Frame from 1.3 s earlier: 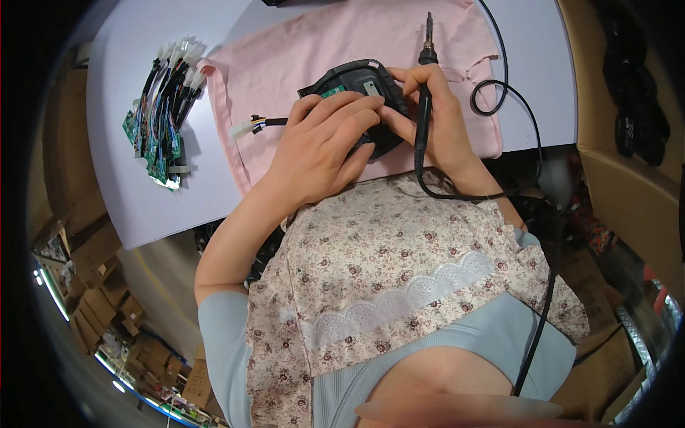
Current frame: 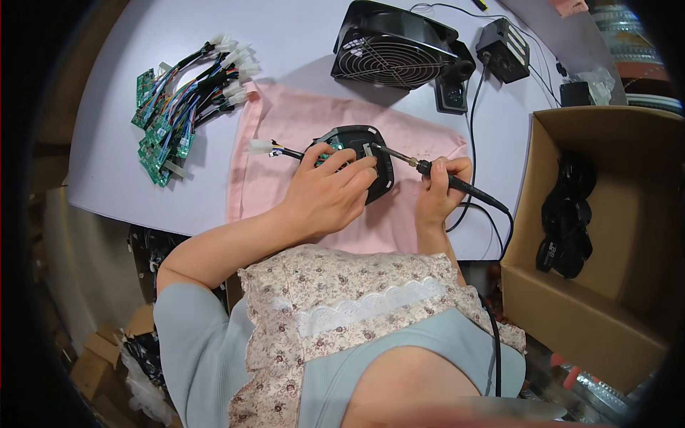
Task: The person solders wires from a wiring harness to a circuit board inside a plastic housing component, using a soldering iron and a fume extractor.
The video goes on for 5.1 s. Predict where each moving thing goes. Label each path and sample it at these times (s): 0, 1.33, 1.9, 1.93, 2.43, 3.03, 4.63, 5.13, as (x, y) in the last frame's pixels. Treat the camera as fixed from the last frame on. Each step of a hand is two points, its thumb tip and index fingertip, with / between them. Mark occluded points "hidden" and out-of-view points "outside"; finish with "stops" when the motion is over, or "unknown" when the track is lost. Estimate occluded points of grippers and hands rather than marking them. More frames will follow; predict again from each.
left hand: (360, 191)/(369, 177) (358, 188)/(370, 176) (356, 187)/(370, 175) (356, 187)/(370, 176) (356, 189)/(370, 176) (356, 189)/(370, 176) (348, 186)/(364, 176) (347, 187)/(362, 177)
right hand: (436, 161)/(443, 170) (435, 157)/(441, 168) (435, 154)/(440, 168) (435, 154)/(440, 168) (433, 155)/(439, 168) (433, 156)/(438, 168) (449, 168)/(454, 181) (439, 170)/(446, 182)

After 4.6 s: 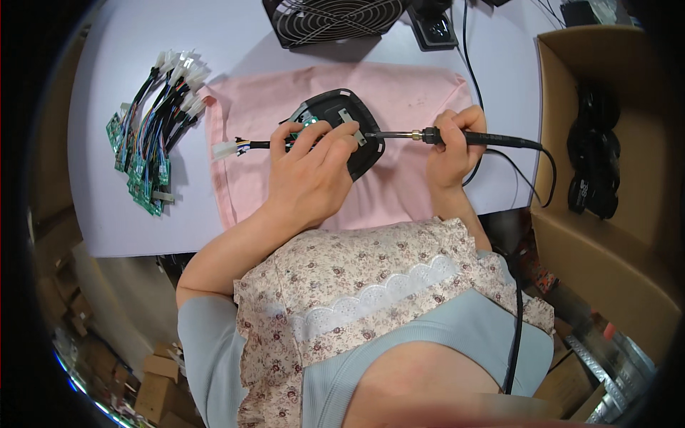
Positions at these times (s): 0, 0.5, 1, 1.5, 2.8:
right hand: (449, 118)/(458, 132) (436, 122)/(449, 134) stops

